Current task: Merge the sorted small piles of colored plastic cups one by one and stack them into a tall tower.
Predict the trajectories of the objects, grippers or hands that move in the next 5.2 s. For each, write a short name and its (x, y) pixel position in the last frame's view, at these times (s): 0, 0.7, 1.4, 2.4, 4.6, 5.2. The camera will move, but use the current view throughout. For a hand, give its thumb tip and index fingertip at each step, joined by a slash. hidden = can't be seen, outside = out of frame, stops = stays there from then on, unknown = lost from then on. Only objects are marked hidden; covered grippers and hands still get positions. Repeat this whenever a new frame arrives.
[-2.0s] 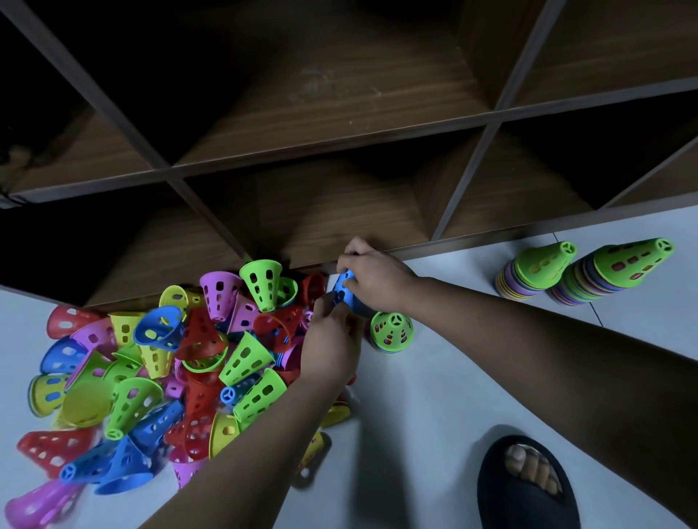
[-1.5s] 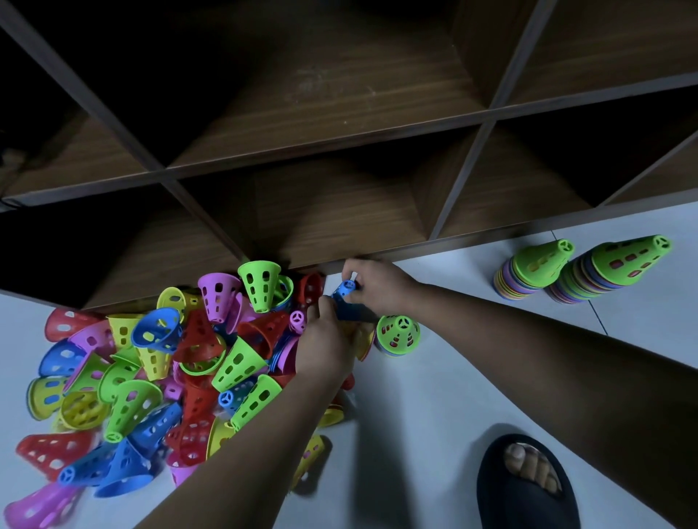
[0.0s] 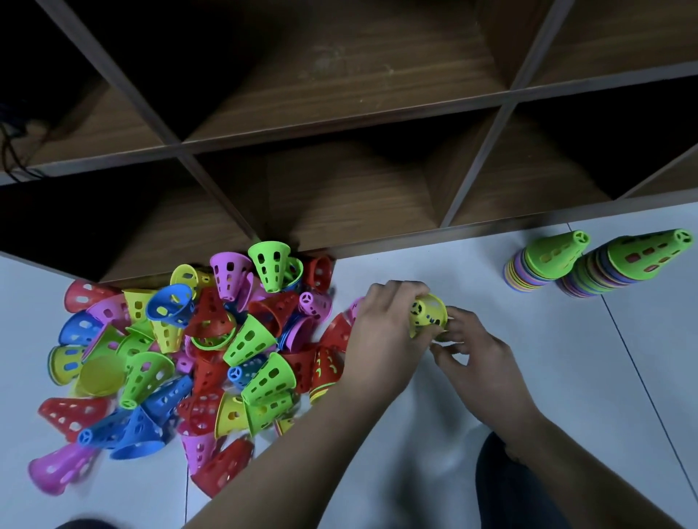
yellow plastic cup: (428, 313) (409, 319) (409, 319) hidden hidden hidden
red-topped bunch of nested cups: (325, 373) (325, 373) (328, 367) (412, 317) hidden hidden
red plastic cup: (275, 311) (278, 307) (277, 316) (423, 275) (508, 252) (508, 252)
pink plastic cup: (356, 310) (356, 310) (356, 310) (356, 310) (356, 310) (341, 316)
left hand: (432, 327)/(424, 294) (289, 312)/(269, 292) (287, 341)/(259, 297) (431, 294)/(402, 249) (269, 378)/(269, 342) (253, 417)/(245, 374)
right hand: (435, 352)/(437, 316) (322, 388)/(347, 385) (319, 396)/(337, 368) (410, 335)/(428, 307) (424, 306)/(434, 307) (361, 320)/(360, 293)

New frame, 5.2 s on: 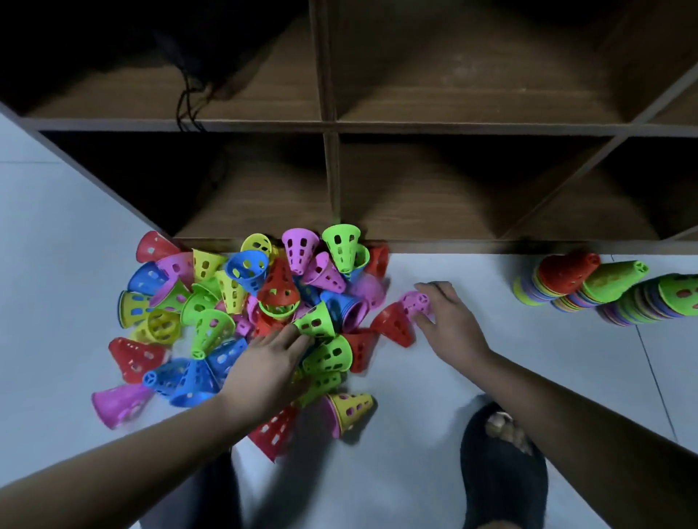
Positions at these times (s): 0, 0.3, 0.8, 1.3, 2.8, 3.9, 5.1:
pink plastic cup: (414, 303) (404, 291) (408, 287) (408, 287) (408, 287) (408, 287) hidden
red plastic cup: (393, 324) (393, 324) (394, 315) (406, 322) (376, 347) (408, 281) hidden
green plastic cup: (328, 356) (338, 353) (362, 351) (353, 318) (343, 322) (343, 307) (389, 313)
left hand: (309, 385)/(306, 345) (317, 372)/(322, 339) (349, 367)/(338, 341) (347, 334)/(337, 309) (336, 334)/(329, 309) (337, 318)/(329, 295) (331, 358)/(329, 339)
right hand: (416, 313)/(417, 288) (407, 301)/(409, 285) (396, 337)/(404, 316) (420, 332)/(433, 322) (389, 351)/(382, 334) (430, 280)/(424, 294) (347, 445)/(341, 402)

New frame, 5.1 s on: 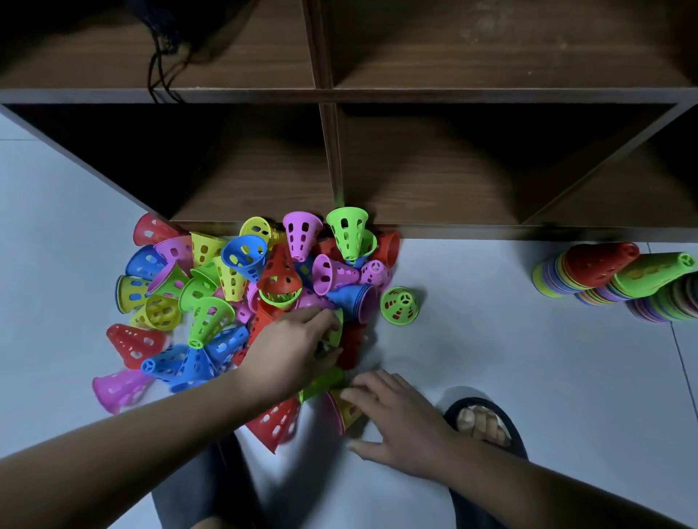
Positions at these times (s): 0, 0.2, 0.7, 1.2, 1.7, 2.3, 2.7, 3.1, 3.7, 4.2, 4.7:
yellow plastic cup: (347, 409) (349, 415) (351, 407) (400, 343) (410, 302) hidden hidden hidden hidden hidden hidden
pink plastic cup: (334, 412) (337, 417) (332, 407) (367, 338) (394, 346) (401, 348) (397, 344) (392, 347) (380, 366) (402, 371) (410, 358)
green plastic cup: (322, 383) (325, 378) (326, 381) (339, 327) (354, 295) (397, 299) stops
yellow plastic cup: (307, 378) (307, 378) (307, 378) (307, 378) (307, 378) (307, 378) (314, 376) (318, 375) (333, 367) (371, 340) (378, 337)
left hand: (335, 352)/(332, 332) (335, 390)/(328, 365) (301, 414)/(314, 374) (342, 348)/(336, 308) (364, 315)/(351, 278) (403, 318)/(398, 273) (349, 353)/(343, 327) (318, 402)/(323, 364) (333, 386)/(341, 345) (375, 357)/(381, 302) (380, 346)/(368, 298)
right hand: (350, 443)/(345, 397) (354, 440)/(339, 395) (349, 427)/(354, 392) (397, 363)/(406, 332) (407, 318)/(422, 290) (397, 352)/(419, 341) (384, 337)/(405, 338) (388, 350)/(394, 331) (375, 381)/(373, 356) (390, 359)/(395, 355) (400, 363)/(409, 340)

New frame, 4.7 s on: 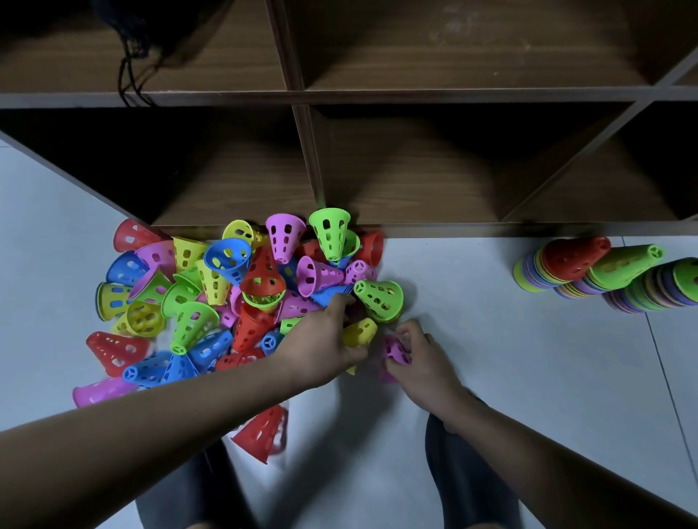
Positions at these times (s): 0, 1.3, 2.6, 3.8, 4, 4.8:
pink plastic cup: (395, 356) (389, 302) hidden hidden hidden hidden
yellow plastic cup: (359, 335) (354, 293) (382, 303) hidden hidden hidden
red plastic cup: (335, 345) (335, 345) (328, 356) (379, 300) stops
green plastic cup: hidden hidden (308, 341) (335, 352) (331, 351) (317, 321)
blue plastic cup: (333, 300) (333, 300) (333, 300) (333, 300) (333, 300) (353, 303)
left hand: (364, 344)/(351, 297) (359, 303)/(341, 260) (301, 360)/(297, 324) (322, 372)/(340, 327) (324, 371)/(327, 348) (316, 331)/(309, 324)
right hand: (385, 361)/(394, 338) (386, 306)/(394, 288) (351, 351)/(356, 347) (393, 336)/(386, 342) (368, 329)/(363, 335) (364, 311)/(364, 327)

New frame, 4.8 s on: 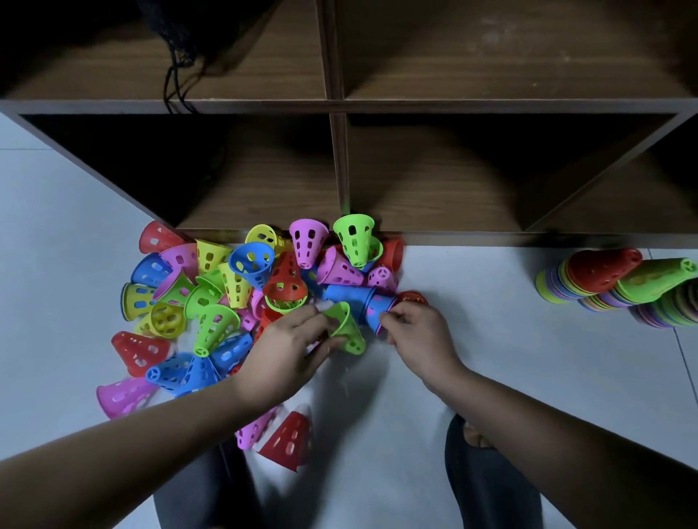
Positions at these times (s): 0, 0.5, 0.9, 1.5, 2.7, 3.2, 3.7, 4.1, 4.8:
green plastic cup: (345, 328) (354, 282) (402, 283) (415, 312) (415, 312) (415, 312) hidden hidden hidden
blue plastic cup: (378, 311) (408, 294) (416, 310) hidden hidden hidden hidden hidden hidden
blue plastic cup: (347, 298) (347, 298) hidden hidden (352, 317) (411, 302) (409, 309) stops
pink plastic cup: (326, 315) (326, 315) (326, 315) (326, 315) (330, 356) (360, 307) (398, 290) (367, 312) (312, 345)
left hand: (340, 338)/(332, 331) (322, 287)/(330, 293) (365, 290)/(377, 299) (365, 318)/(369, 320) (326, 377)/(324, 337) (370, 323)/(354, 297) (411, 304)/(391, 273) (360, 303)/(359, 280) (308, 235)/(305, 210)
right hand: (386, 319)/(387, 335) (428, 310)/(427, 325) (438, 324)/(433, 333) (419, 347)/(420, 357) (369, 323)/(378, 337) (431, 314)/(427, 326) (425, 339)/(421, 346) (401, 352)/(396, 356) (332, 350)/(356, 342)

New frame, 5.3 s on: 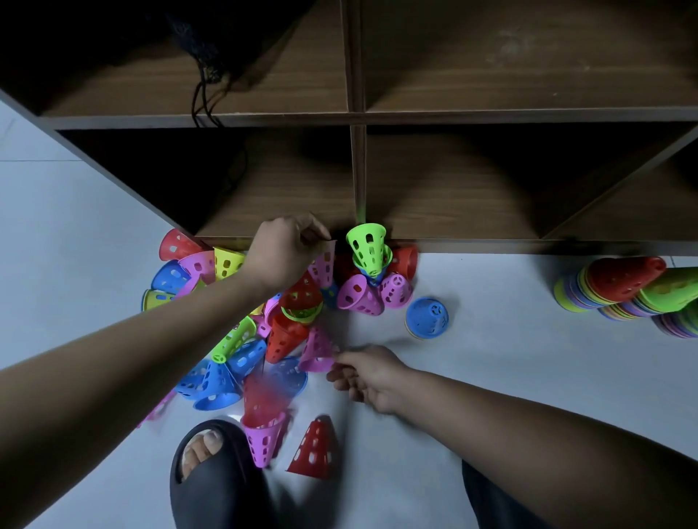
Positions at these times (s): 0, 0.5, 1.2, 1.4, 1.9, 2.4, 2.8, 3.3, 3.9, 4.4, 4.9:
pink plastic cup: (318, 350) (320, 343) (351, 328) (389, 311) (436, 315) (428, 321) (428, 321) (428, 321) (428, 321) (428, 321) hidden
pink plastic cup: (322, 263) (323, 271) (340, 269) (353, 266) (426, 282) (437, 298) (417, 278) (423, 292) (452, 293) (447, 293) hidden
red plastic cup: (313, 449) (313, 449) (313, 449) (313, 449) (313, 449) (313, 449) (313, 449) (339, 444) (350, 396) (379, 294) (399, 319)
left hand: (322, 245)/(325, 240) (317, 258)/(310, 250) (314, 267)/(311, 258) (324, 265)/(321, 255) (394, 288)/(387, 283) (405, 311)/(398, 301) (371, 361)/(364, 349) (363, 470)/(338, 408) (361, 424)/(356, 364) (409, 316)/(371, 260) (417, 347)/(397, 283)
right hand: (330, 356)/(333, 370) (336, 344)/(338, 349) (367, 337)/(367, 353) (411, 326)/(406, 341) (458, 328)/(450, 338) (448, 346)/(443, 356) (429, 315)/(453, 319) (422, 274)/(436, 254) (445, 303)/(457, 296) (440, 307)/(452, 290) (407, 350)/(405, 324)

